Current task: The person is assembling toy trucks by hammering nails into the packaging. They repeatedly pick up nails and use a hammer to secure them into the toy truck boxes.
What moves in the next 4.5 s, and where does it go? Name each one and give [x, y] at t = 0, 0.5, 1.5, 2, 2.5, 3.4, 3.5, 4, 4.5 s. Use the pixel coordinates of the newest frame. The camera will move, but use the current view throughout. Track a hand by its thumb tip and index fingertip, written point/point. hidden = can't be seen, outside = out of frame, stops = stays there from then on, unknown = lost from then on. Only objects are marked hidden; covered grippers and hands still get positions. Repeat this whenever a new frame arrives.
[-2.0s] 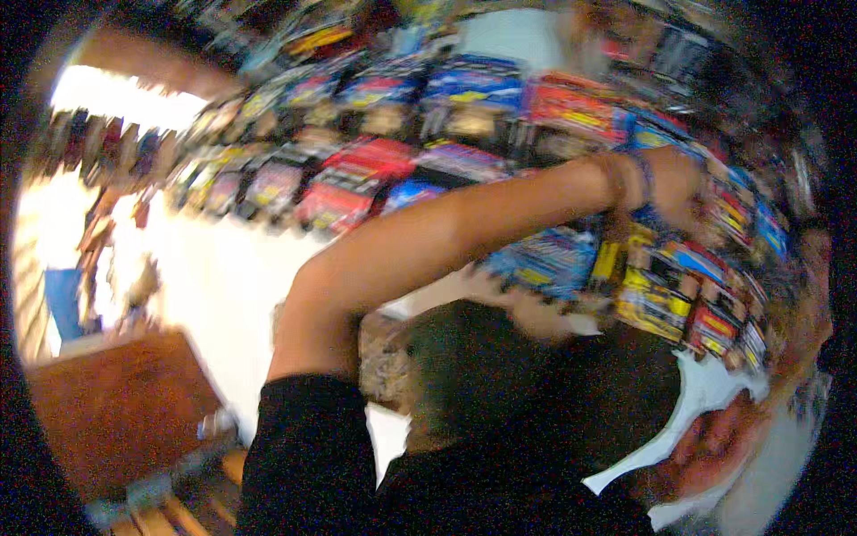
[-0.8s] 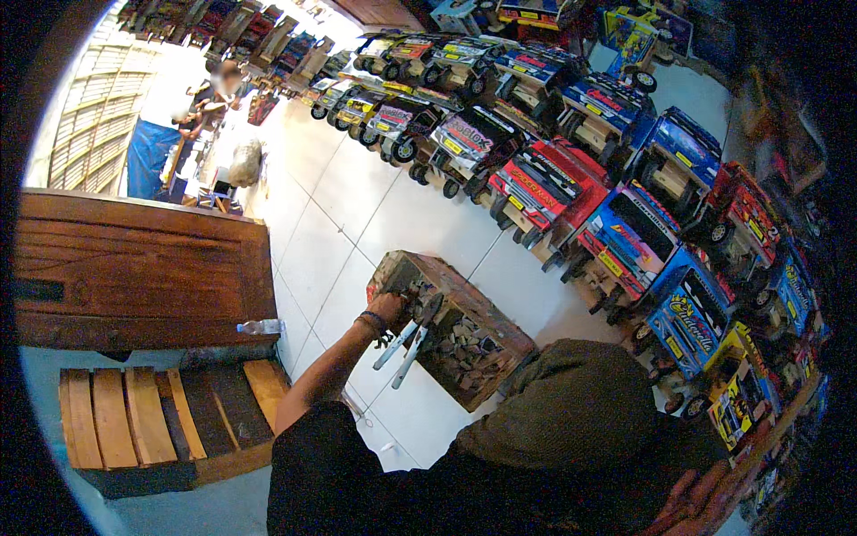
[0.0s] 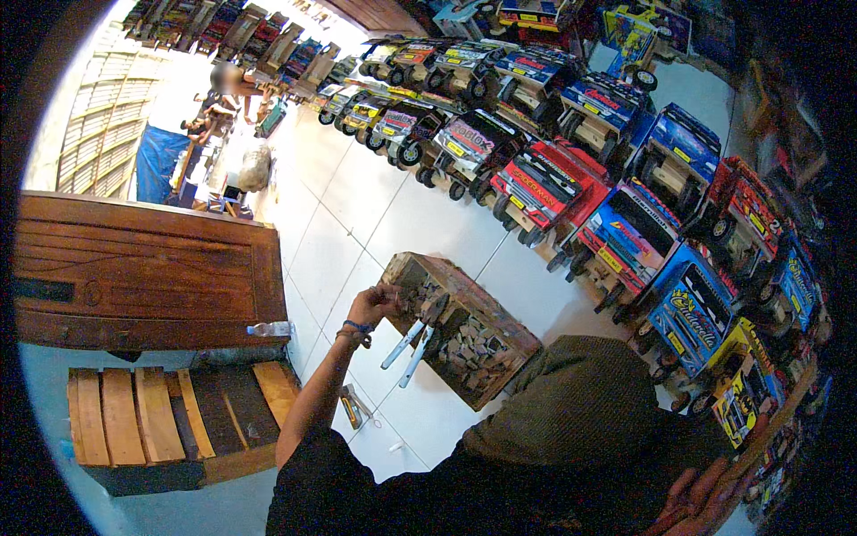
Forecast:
wooden-handled hammer: [769, 431] [768, 422] [784, 463] [785, 453] [799, 427] [808, 338] [808, 336] [809, 334] [801, 333]
small wooden tab with nail: [395, 293] [507, 240] [792, 249] [788, 236] [787, 244] stops
left hand: [393, 306]/[397, 291] [488, 236]/[490, 212] [785, 261]/[789, 242] [788, 242]/[788, 229] [787, 242]/[787, 232] [789, 248]/[789, 237] stops
right hand: [749, 470]/[768, 416] [739, 465]/[756, 413] [771, 485]/[785, 439] [773, 482]/[778, 434] [783, 455]/[792, 417] [796, 364]/[819, 336] [794, 363]/[817, 335] stops

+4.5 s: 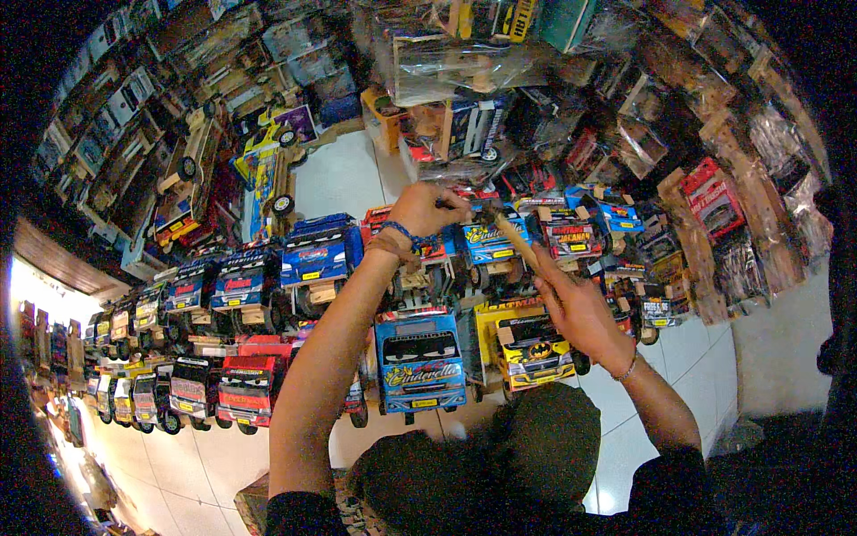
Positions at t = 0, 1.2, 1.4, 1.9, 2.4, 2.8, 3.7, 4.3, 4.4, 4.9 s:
wooden-handled hammer: [532, 257] [612, 315] [565, 371] [550, 374] [547, 380] [545, 382] [497, 440] [526, 425] [527, 421] [537, 408]
small wooden tab with nail: hidden hidden hidden hidden hidden [262, 514] [455, 189] [505, 198] [507, 209] [511, 211]
left hand: [468, 217]/[465, 209] [461, 196]/[446, 184] [350, 342]/[348, 331] [287, 513]/[285, 508] [288, 518]/[282, 508] [270, 522]/[251, 508] [458, 190]/[450, 191] [509, 202]/[500, 196] [511, 209]/[504, 199] [514, 215]/[509, 212]
right hand: [544, 280]/[544, 236] [597, 387]/[605, 329] [572, 402]/[570, 353] [568, 403]/[545, 354] [557, 422]/[544, 356] [558, 421]/[543, 359] [530, 496]/[522, 425] [558, 488]/[539, 416] [560, 485]/[541, 413] [565, 474]/[548, 401]

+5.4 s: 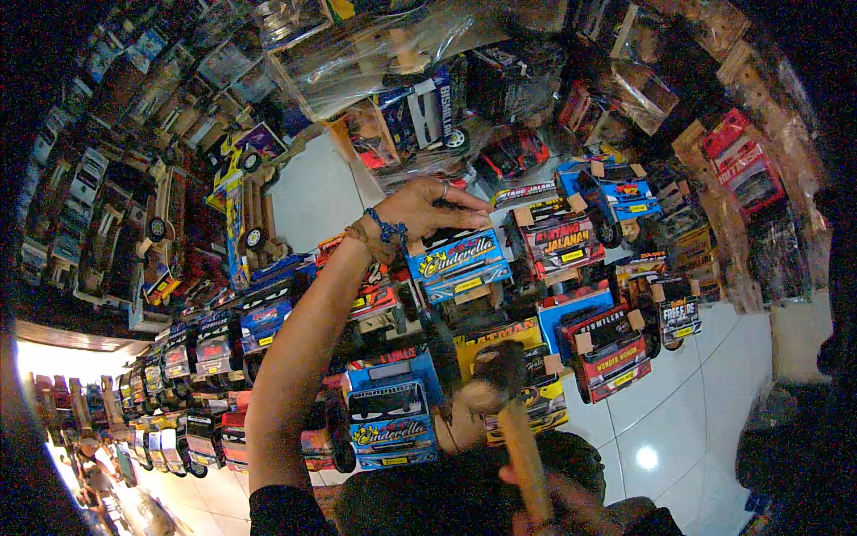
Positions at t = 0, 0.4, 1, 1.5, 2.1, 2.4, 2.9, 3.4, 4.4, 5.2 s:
wooden-handled hammer: [524, 456] [653, 338] [581, 273] [543, 260] [544, 256] [546, 255] [536, 264] [585, 269] [504, 478] [501, 490]
left hand: [480, 227]/[484, 217] [484, 223]/[488, 214] [486, 222]/[492, 210] [480, 222]/[485, 214] [482, 221]/[490, 210] [483, 219]/[490, 211] [484, 217]/[490, 208] [484, 216]/[493, 199] outside outside/[288, 533]
right hand: [542, 528]/[511, 459] [642, 393]/[642, 335] [590, 318]/[597, 261] [567, 312]/[560, 253] [567, 306]/[562, 245] [567, 308]/[559, 251] [568, 307]/[557, 252] [591, 323]/[606, 257] [509, 525]/[505, 445] [502, 529]/[489, 456]

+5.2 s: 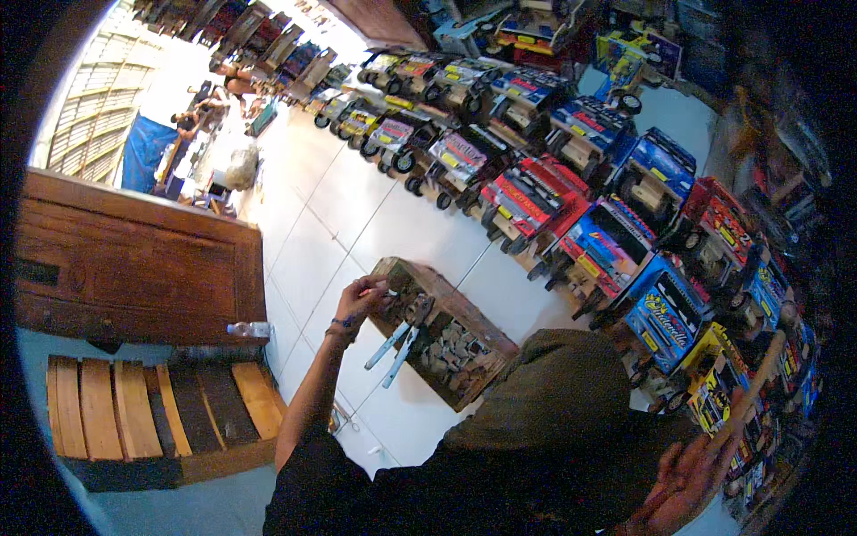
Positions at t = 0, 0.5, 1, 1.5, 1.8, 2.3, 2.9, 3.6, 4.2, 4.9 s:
wooden-handled hammer: [739, 415] [725, 413] [778, 402] hidden [776, 422] outside [756, 477] [742, 455] [686, 414] [695, 404]
small wooden tab with nail: [390, 292] [531, 230] hidden hidden hidden [749, 364] [766, 284] [692, 329] stops
left hand: [384, 287]/[387, 281] [521, 234]/[518, 207] [720, 441]/[761, 420] [742, 392]/[783, 367] [692, 451]/[723, 451] [752, 356]/[754, 348] [768, 288]/[764, 286] [692, 330]/[694, 326] stops
right hand: [725, 441]/[737, 393] [697, 448]/[724, 403] [743, 439]/[756, 404] [761, 475]/[750, 433] [748, 461]/[739, 435] [741, 531]/[745, 512] [742, 477]/[755, 467] [721, 458]/[734, 449] [660, 436]/[680, 421] [672, 428]/[700, 409]

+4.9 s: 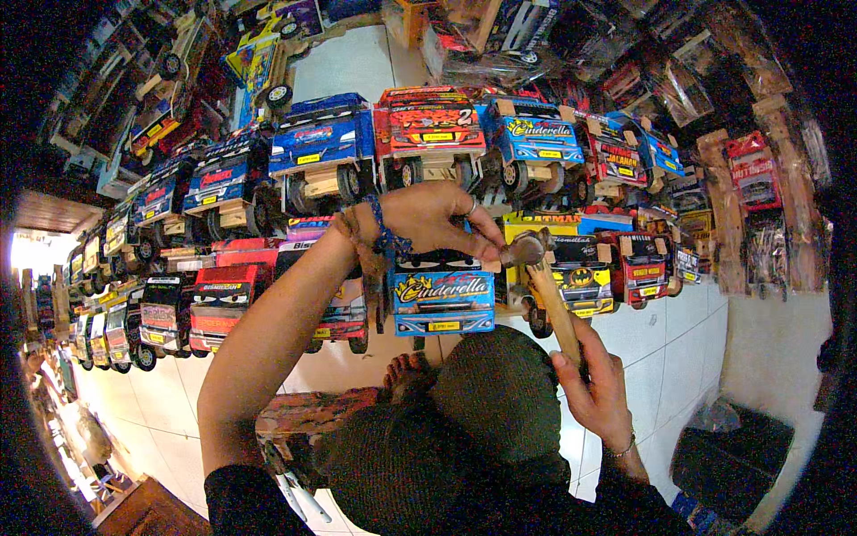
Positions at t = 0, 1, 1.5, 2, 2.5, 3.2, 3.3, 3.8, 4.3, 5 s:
wooden-handled hammer: [557, 315] [544, 318] [537, 316] [598, 316] [596, 330] [602, 332] [599, 333] [604, 335] [586, 348] [582, 304]
small wooden tab with nail: hidden hidden hidden hidden hidden hidden hidden hidden [296, 423] [407, 250]
left hand: [489, 260]/[494, 247] [491, 257]/[499, 250] [492, 259]/[498, 251] [503, 252]/[502, 233] [305, 462]/[308, 439] [363, 466]/[348, 451] [366, 465]/[350, 450] [364, 479]/[342, 463] [304, 439]/[285, 419] [401, 261]/[414, 240]
right hand: [556, 358]/[568, 312] [552, 355]/[559, 307] [555, 353]/[561, 306] [584, 356]/[604, 303] [580, 371]/[591, 302] [588, 361]/[598, 285] [587, 361]/[594, 284] [588, 361]/[596, 287] [570, 384]/[566, 309] [574, 340]/[583, 289]

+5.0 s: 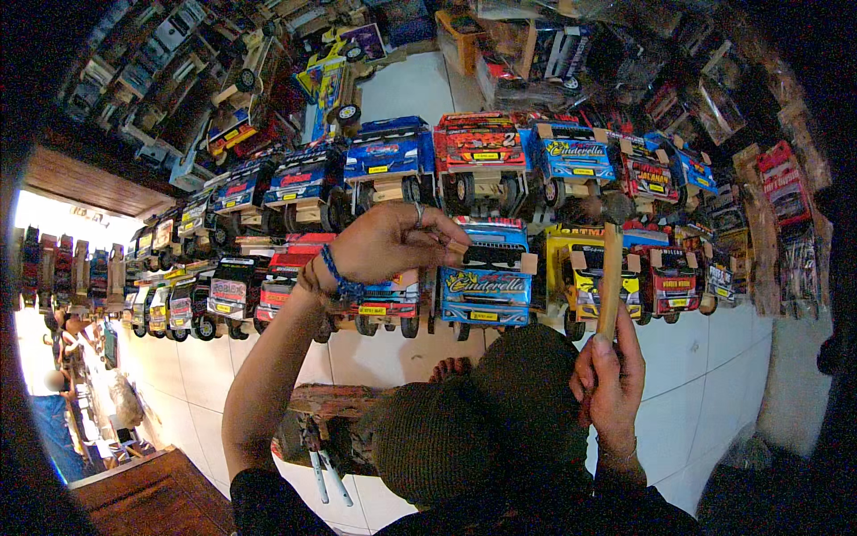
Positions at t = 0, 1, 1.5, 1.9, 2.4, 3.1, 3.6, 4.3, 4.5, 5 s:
wooden-handled hammer: [608, 306] [559, 304] [554, 307] [559, 301] [557, 302] [560, 296] [556, 301] [544, 304] [559, 295] [538, 302]
right hand: [598, 337]/[610, 294] [574, 339]/[570, 289] [570, 340]/[563, 296] [573, 336]/[568, 287] [571, 334]/[566, 286] [570, 331]/[569, 283] [577, 335]/[566, 290] [568, 337]/[558, 296] [572, 328]/[566, 284] [568, 333]/[553, 294]

